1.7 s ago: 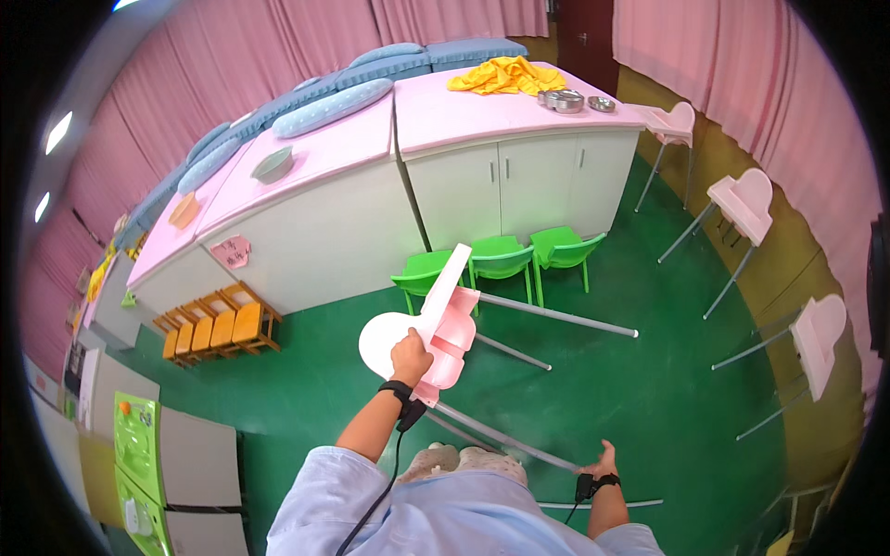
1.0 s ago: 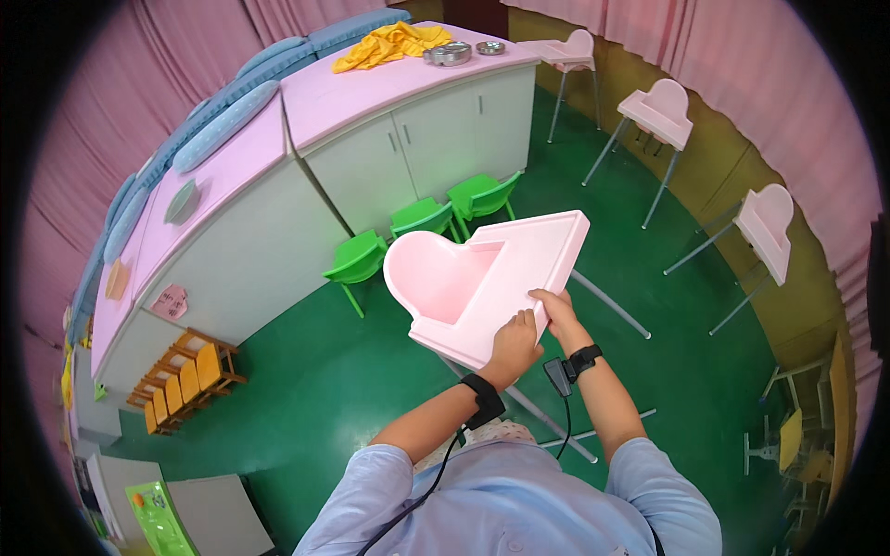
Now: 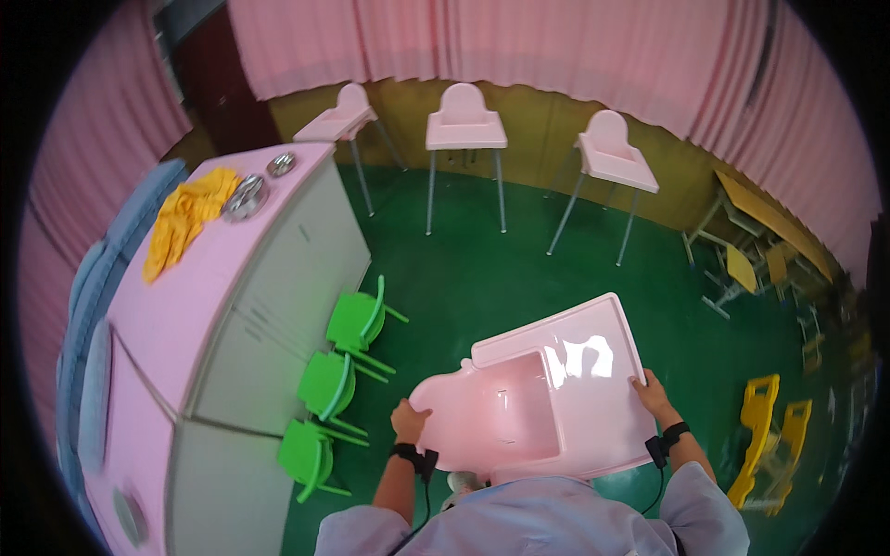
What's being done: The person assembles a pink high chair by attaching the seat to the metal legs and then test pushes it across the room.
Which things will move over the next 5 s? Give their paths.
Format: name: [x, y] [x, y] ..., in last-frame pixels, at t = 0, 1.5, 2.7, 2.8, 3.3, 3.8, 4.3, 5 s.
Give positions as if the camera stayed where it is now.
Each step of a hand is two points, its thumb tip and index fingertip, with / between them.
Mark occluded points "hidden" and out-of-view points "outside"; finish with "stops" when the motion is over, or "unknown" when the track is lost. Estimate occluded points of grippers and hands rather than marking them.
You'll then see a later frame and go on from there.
pink high chair with tray: [528, 406] [682, 252] [723, 202] [721, 197] [710, 191] [705, 189] [699, 186] [695, 187]
left hand: [431, 413]/[411, 407] [669, 193]/[667, 183] [708, 164]/[705, 158] [707, 162]/[705, 156] [695, 157]/[694, 152] stops
right hand: [633, 378]/[642, 372] [705, 369]/[696, 382] [745, 269]/[739, 278] [742, 263]/[737, 272] [729, 240]/[723, 245] [721, 233]/[716, 240] [709, 228]/[703, 240] [704, 226]/[697, 233]

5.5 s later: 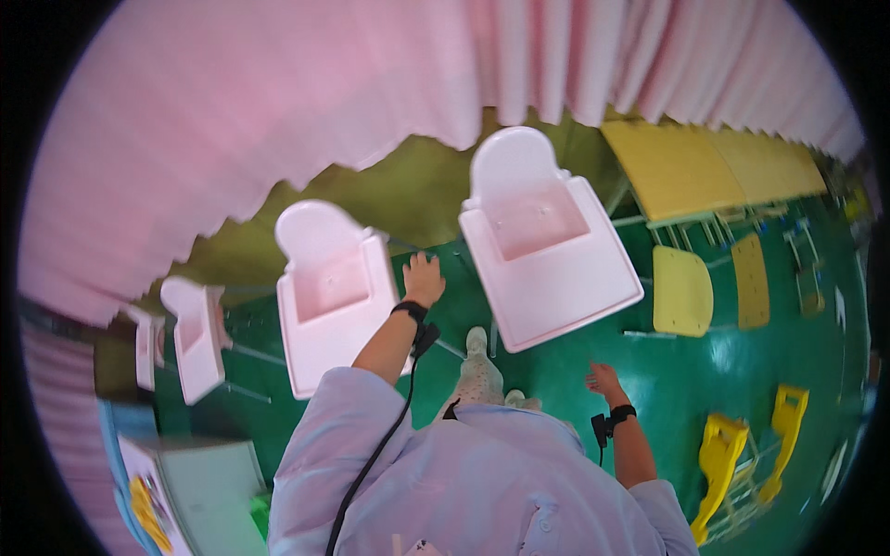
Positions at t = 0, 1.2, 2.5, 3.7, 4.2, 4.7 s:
pink high chair with tray: [334, 295] [333, 288] [351, 251] stops
pink high chair with grey safety strap: [196, 336] [196, 336] [196, 336] [196, 336] [205, 308] [206, 298]
left hand: [439, 291]/[432, 271] [328, 378]/[319, 375] [243, 395]/[241, 395] [167, 366]/[168, 366] [197, 350]/[195, 346] [198, 335]/[199, 325]
right hand: [590, 366]/[591, 370] [425, 354]/[442, 342] [430, 332]/[443, 318] [228, 311]/[240, 303] [232, 310]/[239, 302] [244, 309]/[249, 297]

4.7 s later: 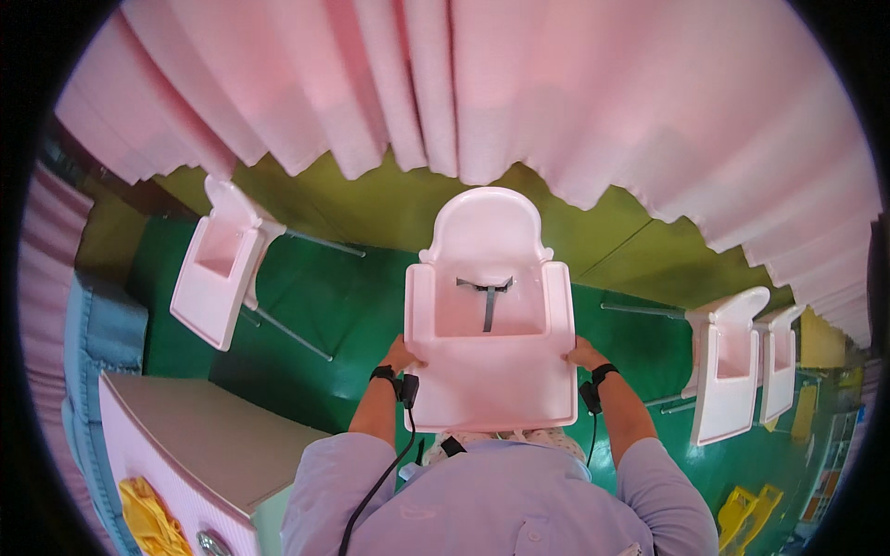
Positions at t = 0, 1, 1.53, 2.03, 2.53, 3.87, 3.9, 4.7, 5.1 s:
pink high chair with grey safety strap: [489, 313] [625, 322] [631, 325] stops
pink high chair with tray: [222, 260] [222, 260] [222, 260] [222, 260] [222, 260] [245, 274] [248, 273] [303, 292] [357, 293]
left hand: [427, 365]/[412, 337] [567, 359]/[554, 328] [383, 376]/[368, 367] [248, 400]/[242, 399] [171, 354]/[168, 352] [213, 278]/[216, 271] [215, 277]/[218, 270] [257, 276]/[261, 266] [304, 274]/[307, 267]
right hand: [561, 356]/[564, 338] [658, 370]/[660, 362] [645, 356]/[665, 341] [452, 253]/[457, 229] [269, 269]/[285, 264] [282, 305]/[298, 299] [285, 306]/[301, 299] [346, 343]/[363, 338] [408, 339]/[425, 339]

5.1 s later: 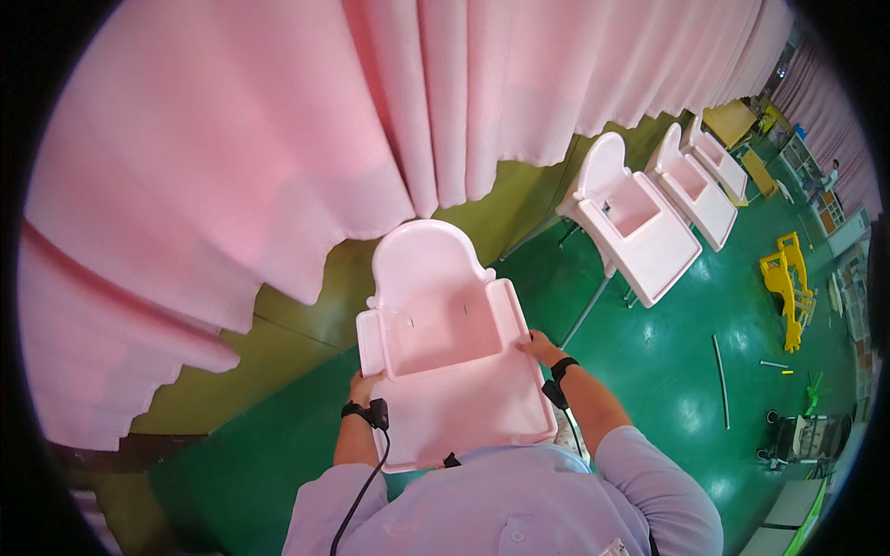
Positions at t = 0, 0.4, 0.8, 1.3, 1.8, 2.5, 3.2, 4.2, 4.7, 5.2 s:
pink high chair with tray: [448, 347] [502, 316] [512, 317] [501, 308] [542, 269] stops
grey metal chair leg: [722, 381] [722, 381] [722, 381] [722, 381] [722, 381] [722, 381] [722, 381] [728, 378] [777, 373] [803, 355]
left hand: [386, 373]/[378, 368] [439, 350]/[426, 345] [451, 352]/[436, 348] [447, 343]/[437, 330] [555, 258]/[543, 247] [737, 258]/[740, 249] [754, 294]/[756, 290] [722, 341]/[724, 343] [766, 326]/[767, 330] [787, 320]/[787, 318]
right hand: [514, 345]/[520, 336] [556, 318]/[561, 308] [566, 304]/[571, 289] [710, 296]/[730, 272] [734, 412]/[752, 407] [764, 450]/[769, 452] [760, 437]/[762, 433] [722, 411]/[724, 410] [773, 407]/[776, 405] [805, 380]/[807, 379]

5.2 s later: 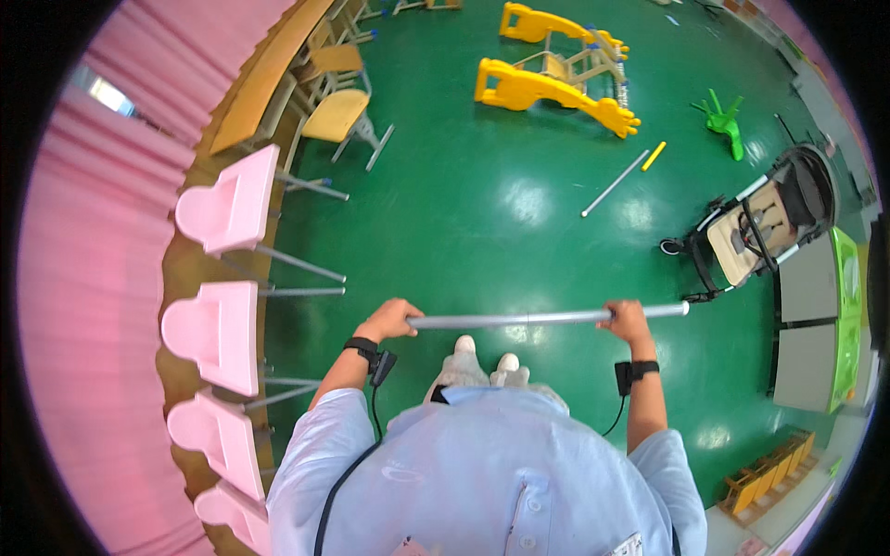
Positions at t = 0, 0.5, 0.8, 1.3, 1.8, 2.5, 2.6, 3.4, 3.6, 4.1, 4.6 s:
grey metal chair leg: [535, 318] [526, 254] [617, 190] [710, 188] [764, 174] [792, 137] [797, 137] [828, 171] [836, 179] [853, 188] [859, 213]
left hand: [415, 335]/[423, 319] [431, 287]/[421, 284] [512, 205]/[497, 202] [571, 89]/[568, 89] [596, 37]/[593, 38] [671, 39]/[671, 40] [676, 43]/[675, 44] [764, 83]/[764, 84] [768, 86]/[768, 87] [791, 104]/[791, 104] [818, 136]/[818, 136]
right hand: [599, 326]/[607, 312] [602, 246]/[608, 228] [675, 190]/[698, 195] [755, 181]/[750, 184] [789, 170]/[781, 169] [789, 122]/[792, 125] [789, 125]/[797, 129] [825, 161]/[828, 167] [834, 172]/[836, 176] [855, 186]/[857, 191] [858, 208]/[859, 213]

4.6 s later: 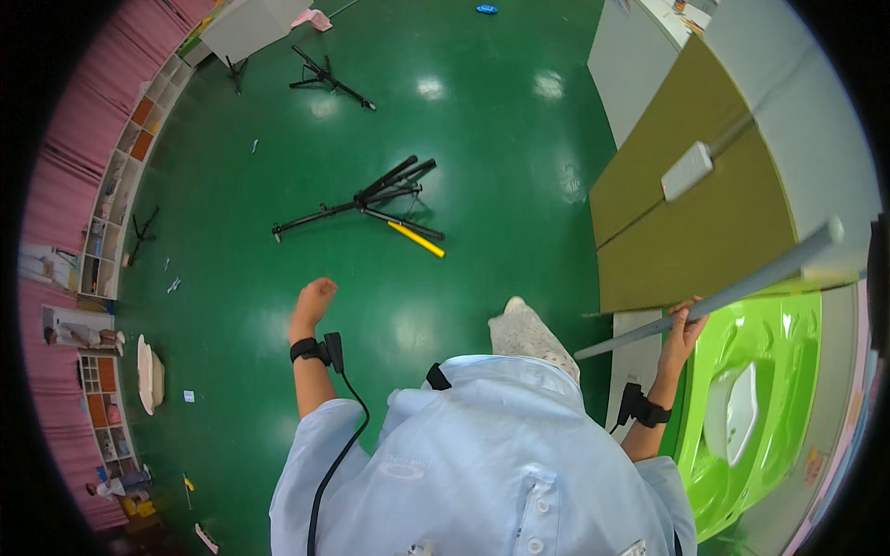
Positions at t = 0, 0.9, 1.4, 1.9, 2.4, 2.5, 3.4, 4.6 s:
grey metal chair leg: [695, 311] [581, 18] outside outside outside outside outside outside
left hand: [333, 297]/[332, 292] [357, 93]/[357, 94] [339, 58]/[339, 59] [322, 57]/[321, 61] [311, 19]/[310, 21] [306, 22]/[305, 24] [302, 6]/[302, 9] [322, 28]/[317, 36]
right hand: [682, 309]/[693, 298] [569, 22]/[573, 22] outside outside outside outside outside outside

